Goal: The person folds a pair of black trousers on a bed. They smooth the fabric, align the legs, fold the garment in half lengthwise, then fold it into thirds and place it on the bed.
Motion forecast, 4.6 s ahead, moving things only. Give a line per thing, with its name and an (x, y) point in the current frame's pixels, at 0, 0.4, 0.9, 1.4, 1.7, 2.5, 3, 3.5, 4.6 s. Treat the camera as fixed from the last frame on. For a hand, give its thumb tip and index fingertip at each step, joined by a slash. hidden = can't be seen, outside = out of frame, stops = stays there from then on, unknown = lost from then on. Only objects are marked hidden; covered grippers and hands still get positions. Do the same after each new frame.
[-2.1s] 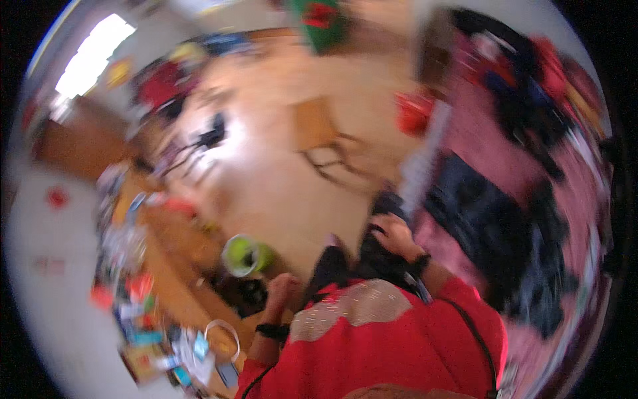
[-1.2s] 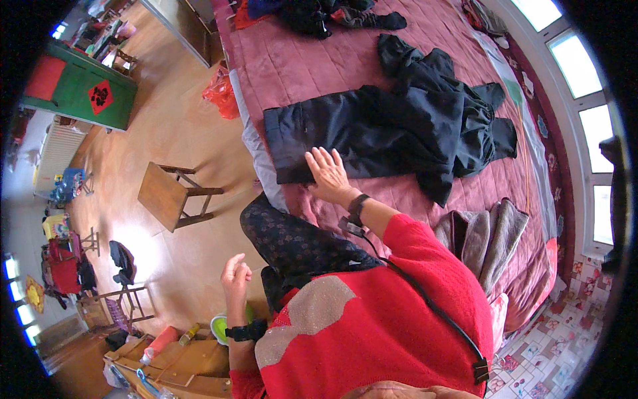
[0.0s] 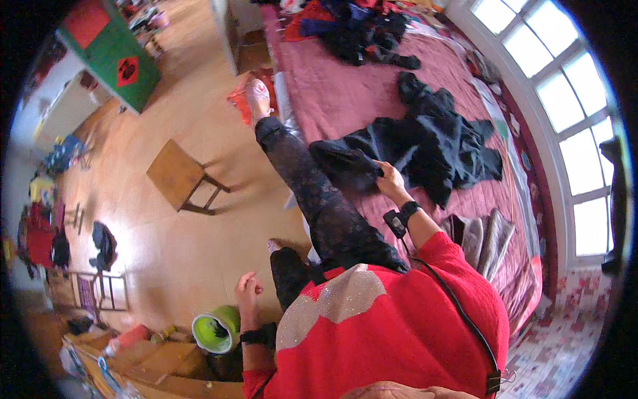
navy-black dress trousers: (374, 152) (410, 172) (410, 171) (377, 181) (359, 192) (350, 198) (341, 193) (332, 196) (329, 203)
left hand: (252, 274)/(255, 270) (312, 214)/(283, 176) (314, 246)/(314, 220) (237, 285)/(226, 274) (249, 295)/(244, 289) (234, 294)/(227, 274) (198, 292)/(184, 274) (233, 215)/(227, 193) (268, 170)/(263, 148)
right hand: (379, 179)/(372, 161) (369, 184)/(364, 169) (352, 235)/(339, 222) (419, 184)/(416, 182) (391, 183)/(391, 175) (384, 233)/(376, 217) (373, 212)/(369, 196) (365, 212)/(360, 200) (402, 171)/(404, 173)

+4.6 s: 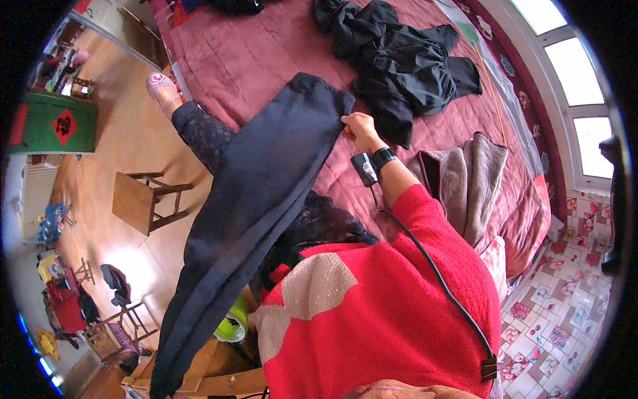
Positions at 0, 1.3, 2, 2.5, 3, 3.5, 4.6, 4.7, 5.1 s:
navy-black dress trousers: (249, 195) (250, 109) (310, 123) (307, 122) (302, 126) (299, 128) (355, 99) (375, 93) (365, 116)
left hand: (160, 204)/(149, 182) (70, 266)/(64, 253) (174, 202)/(170, 197) (154, 200)/(175, 192) (174, 195)/(176, 190) (171, 198)/(174, 196) (271, 156)/(265, 125) (252, 151)/(247, 127) (247, 163)/(245, 149)
right hand: (341, 116)/(343, 118) (440, 52)/(431, 53) (437, 137)/(453, 146) (309, 147)/(306, 128) (311, 175)/(303, 170) (288, 193)/(286, 175) (373, 95)/(376, 85) (430, 107)/(428, 99) (428, 134)/(430, 132)

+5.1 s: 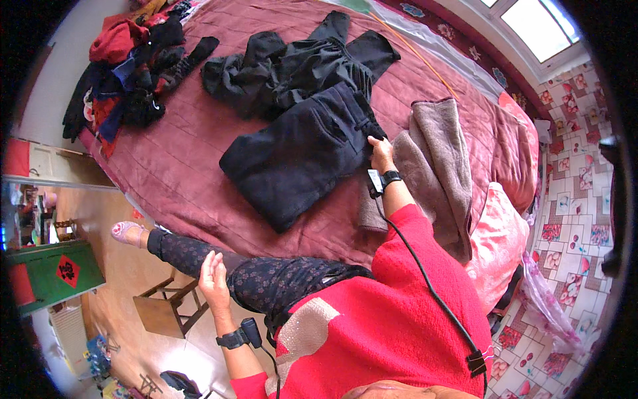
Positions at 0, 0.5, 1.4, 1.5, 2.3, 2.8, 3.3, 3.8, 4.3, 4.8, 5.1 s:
navy-black dress trousers: (301, 155) (297, 158) (297, 158) (297, 158) (295, 156) (287, 244) (243, 204) (147, 120) (256, 188) (257, 194) (249, 177)
left hand: (218, 262)/(212, 250) (219, 267)/(214, 257) (220, 289)/(221, 284) (219, 286)/(220, 281) (230, 268)/(214, 254) (258, 273)/(247, 248) (172, 244)/(165, 224) (137, 213)/(130, 200) (282, 254)/(278, 251) (244, 241)/(237, 230) (216, 200)/(205, 181)
right hand: (368, 134)/(369, 130) (323, 148)/(330, 126) (289, 228)/(274, 198) (287, 225)/(271, 196) (284, 207)/(271, 192) (323, 242)/(300, 235) (237, 124)/(224, 96) (234, 72)/(218, 52) (333, 202)/(321, 190) (316, 185)/(310, 179) (252, 135)/(253, 124)

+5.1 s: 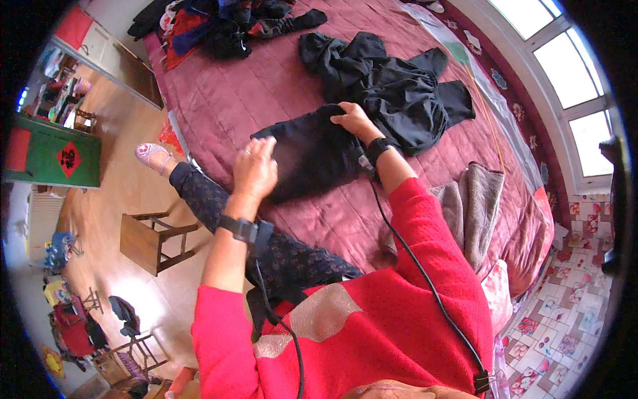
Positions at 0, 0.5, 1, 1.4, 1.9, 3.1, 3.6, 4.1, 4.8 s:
navy-black dress trousers: (309, 155) (304, 155) (304, 155) (304, 155) (304, 155) (304, 155) (305, 155) (313, 150) (483, 185)
gray-brown fleece garment: (467, 214) (467, 214) (467, 214) (467, 214) (453, 223) (519, 236) stops
left hand: (273, 161)/(272, 138) (299, 165)/(285, 139) (288, 170)/(277, 146) (268, 197)/(253, 179) (263, 196)/(256, 182) (256, 203)/(253, 191) (257, 221)/(255, 209) stops
right hand: (329, 119)/(333, 110) (304, 158)/(311, 132) (304, 151)/(312, 129) (399, 204)/(429, 185) (440, 233)/(454, 231) (413, 198)/(410, 195) (324, 175)/(318, 177) (332, 159)/(329, 157) (482, 206)/(480, 196)

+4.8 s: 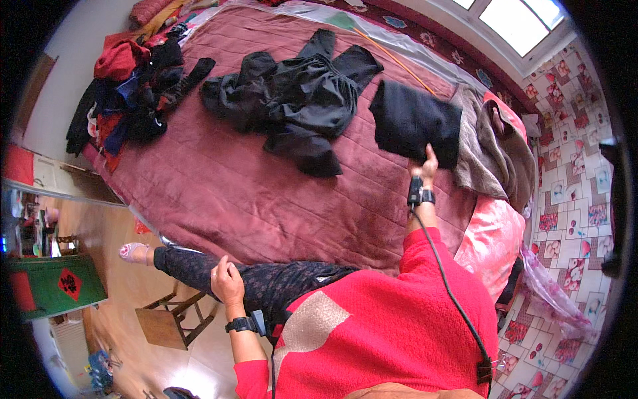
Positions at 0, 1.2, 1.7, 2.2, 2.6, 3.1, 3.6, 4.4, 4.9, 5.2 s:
navy-black dress trousers: (416, 123) (408, 159) stops
black elastic-waist trousers: (299, 105) (288, 99) (260, 197) (255, 199) (258, 201) (239, 238) (246, 235) (244, 247) stops
left hand: (230, 263)/(226, 255) (233, 260)/(228, 253) (219, 248)/(216, 242) (198, 237)/(178, 243) (212, 247)/(207, 239) (169, 317)/(163, 307) (190, 329)/(191, 314) (186, 325)/(180, 316) (185, 326)/(178, 315) (166, 366)/(164, 352)
right hand: (427, 142)/(420, 134) (319, 103)/(322, 105) (316, 265)/(313, 253) (322, 265)/(320, 251) (312, 251)/(314, 243) (324, 274)/(306, 276) (293, 291)/(270, 278) (298, 310)/(286, 314) (287, 310)/(273, 300) (284, 217)/(283, 205)

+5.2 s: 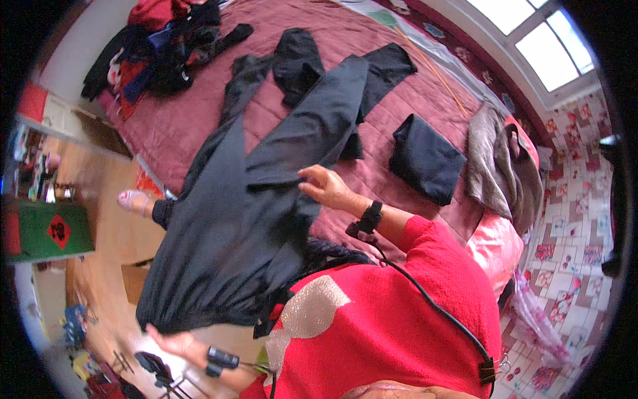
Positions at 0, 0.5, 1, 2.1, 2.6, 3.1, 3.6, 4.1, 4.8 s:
black elastic-waist trousers: (249, 209) (225, 233) (220, 232) (215, 251) (217, 241) (212, 248) (211, 250) (222, 233) (223, 225)
plain black trousers: (301, 70) (335, 84) (313, 84) (286, 120) (290, 113) (284, 130) (289, 128) (329, 107) (329, 107)
left hand: (145, 326)/(146, 311) (133, 359)/(130, 344) (135, 354)/(134, 337) (137, 340)/(133, 328) (136, 334)/(139, 319) (135, 327)/(137, 313) stops
right hand: (300, 189)/(301, 177) (343, 143)/(359, 140) (299, 159)/(297, 151) (280, 177)/(280, 161) (276, 161)/(274, 159) (304, 136)/(281, 135) (327, 94)/(309, 87) (344, 139)/(357, 123) (323, 192)/(329, 170)

